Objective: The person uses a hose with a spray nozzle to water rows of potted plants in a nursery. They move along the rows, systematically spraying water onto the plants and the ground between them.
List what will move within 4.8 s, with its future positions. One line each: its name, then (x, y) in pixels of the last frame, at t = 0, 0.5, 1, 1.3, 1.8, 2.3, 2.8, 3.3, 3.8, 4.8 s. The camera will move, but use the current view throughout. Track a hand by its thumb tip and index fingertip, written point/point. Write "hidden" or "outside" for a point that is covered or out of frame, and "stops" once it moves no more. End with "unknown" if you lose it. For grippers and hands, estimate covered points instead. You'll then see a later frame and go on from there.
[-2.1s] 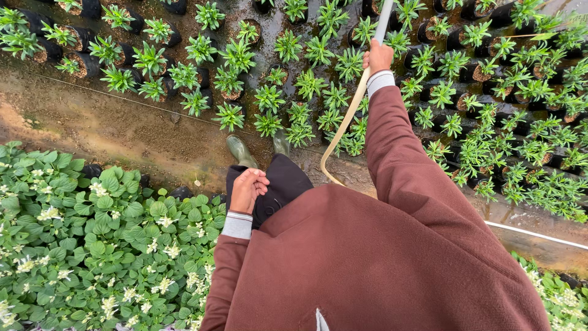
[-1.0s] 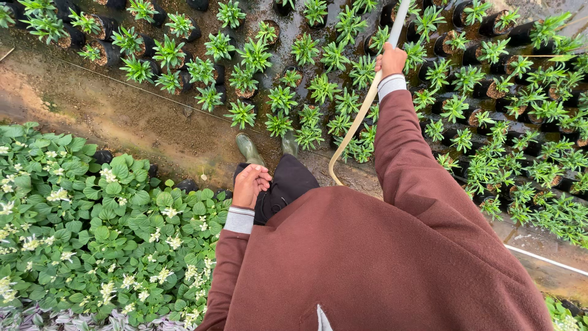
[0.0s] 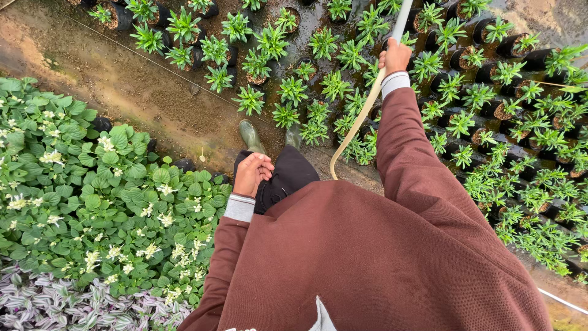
cream hose with grey spray wand: (379, 82) (380, 81) (377, 92) (369, 97) (364, 98) (365, 105) (366, 89) (361, 96) (356, 105) (325, 140)
left hand: (260, 157)/(267, 160) (258, 151)/(265, 154) (258, 144)/(265, 148) (255, 143)/(263, 147) (251, 145)/(259, 148) (252, 144)/(259, 148) (256, 150)/(263, 154) (254, 159)/(261, 162) (249, 159)/(255, 162) (218, 167)/(224, 172)
right hand: (391, 25)/(386, 33) (393, 24)/(388, 31) (384, 42)/(380, 51) (374, 51)/(370, 59) (367, 54)/(365, 63) (368, 62)/(365, 70) (359, 87)/(356, 92) (354, 95)/(351, 100) (348, 103)/(346, 107) (317, 138)/(317, 142)

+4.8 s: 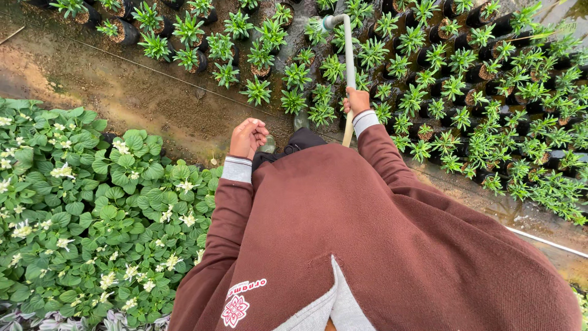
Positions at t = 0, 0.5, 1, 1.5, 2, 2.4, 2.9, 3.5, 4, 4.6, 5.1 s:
cream hose with grey spray wand: (351, 81) (349, 82) (343, 98) (337, 112) (334, 118) (334, 125) (341, 136) (343, 145) (341, 152) (349, 161) (343, 169)
left hand: (255, 118)/(262, 122) (253, 120)/(259, 125) (251, 123)/(258, 128) (250, 128)/(256, 133) (251, 135)/(256, 140) (248, 136)/(255, 143) (252, 137)/(259, 143) (260, 158)/(267, 164) (266, 171)/(272, 176) (279, 180)/(284, 185) (282, 186)/(287, 191)
right hand: (344, 80)/(343, 87) (343, 84)/(341, 90) (338, 100)/(337, 106) (331, 117)/(331, 122) (329, 123)/(328, 128) (331, 133)/(330, 138) (338, 144)/(336, 148) (341, 151)/(340, 157) (338, 157)/(338, 162) (346, 167)/(345, 171) (341, 175)/(340, 179)

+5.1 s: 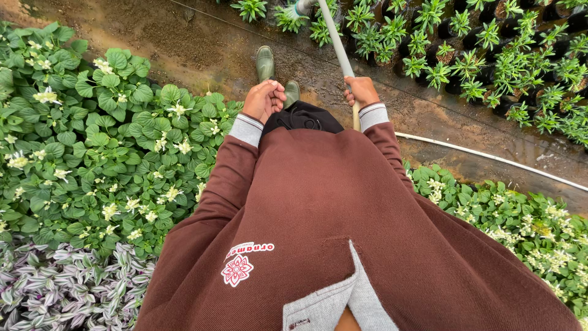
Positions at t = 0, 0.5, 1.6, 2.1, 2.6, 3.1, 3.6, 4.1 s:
cream hose with grey spray wand: (347, 69) (347, 67) (343, 55) (331, 43) (330, 42) (326, 37) (317, 24) (308, 13)
left hand: (275, 81)/(281, 87) (273, 80)/(279, 86) (273, 70)/(279, 77) (269, 70)/(276, 76) (268, 71)/(275, 77) (265, 65)/(272, 71) (252, 39)/(259, 45) outside/(215, 4)
right hand: (344, 76)/(343, 83) (344, 74)/(344, 83) (341, 63)/(341, 70) (329, 50)/(330, 58) (329, 49)/(329, 57) (325, 45)/(325, 52) (315, 31)/(316, 41) (308, 22)/(310, 34)

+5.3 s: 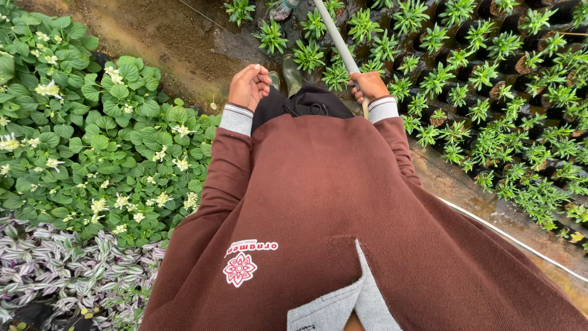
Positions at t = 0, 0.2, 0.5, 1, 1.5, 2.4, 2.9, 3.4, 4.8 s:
cream hose with grey spray wand: (352, 66) (357, 64) (358, 58) (357, 53) (359, 51) (372, 40) (366, 45) (355, 36) (357, 54)
left hand: (256, 64)/(264, 71) (260, 67)/(268, 72) (257, 73)/(265, 78) (253, 57)/(261, 61) (262, 53)/(270, 60) (260, 61)/(268, 67) (312, 53)/(315, 63) (379, 31)/(376, 48) (379, 50)/(366, 57)
right hand: (351, 73)/(351, 84) (356, 72)/(355, 82) (356, 67)/(357, 77) (356, 61)/(357, 72) (359, 59)/(359, 70) (369, 46)/(367, 58) (361, 48)/(359, 59) (344, 52)/(342, 57) (325, 99)/(327, 107)

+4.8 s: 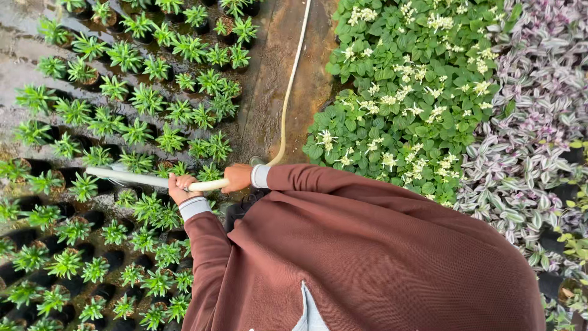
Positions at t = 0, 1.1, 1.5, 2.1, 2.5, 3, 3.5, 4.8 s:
cream hose with grey spray wand: (170, 184) (176, 187) (167, 202) (180, 210) (183, 223) (218, 255) outside (207, 324)
left hand: (162, 162)/(171, 173) (135, 176)/(138, 180) (126, 188)/(128, 195) (140, 197)/(143, 203) (146, 209)/(147, 216) (181, 271)/(184, 271) outside (189, 301)/(186, 303)
right hand: (217, 197)/(226, 188) (221, 177)/(219, 172) (209, 197)/(210, 191) (226, 196)/(218, 185) (238, 186)/(241, 182) (297, 208)/(308, 212) (267, 305)/(279, 312) (279, 317)/(281, 307)

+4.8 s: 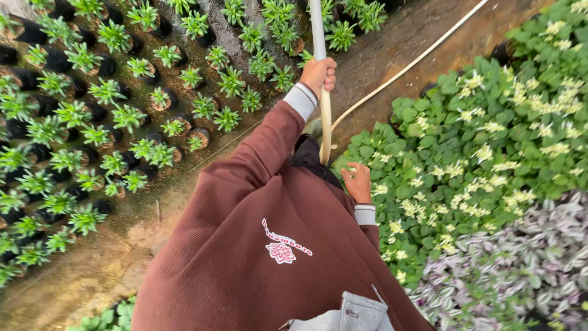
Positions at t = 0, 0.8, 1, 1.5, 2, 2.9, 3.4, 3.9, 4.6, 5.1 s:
cream hose with grey spray wand: (325, 99) (310, 25) (298, 6) outside outside outside outside outside outside outside
left hand: (338, 61)/(331, 62) outside outside outside outside outside outside outside outside outside
right hand: (342, 171)/(349, 165) (367, 124)/(367, 122) (349, 107)/(350, 104) (319, 78)/(317, 77) (321, 70)/(318, 69) (324, 72)/(320, 71) (327, 84)/(325, 84) (328, 92)/(327, 92) (326, 85)/(325, 85) (324, 78)/(324, 79)

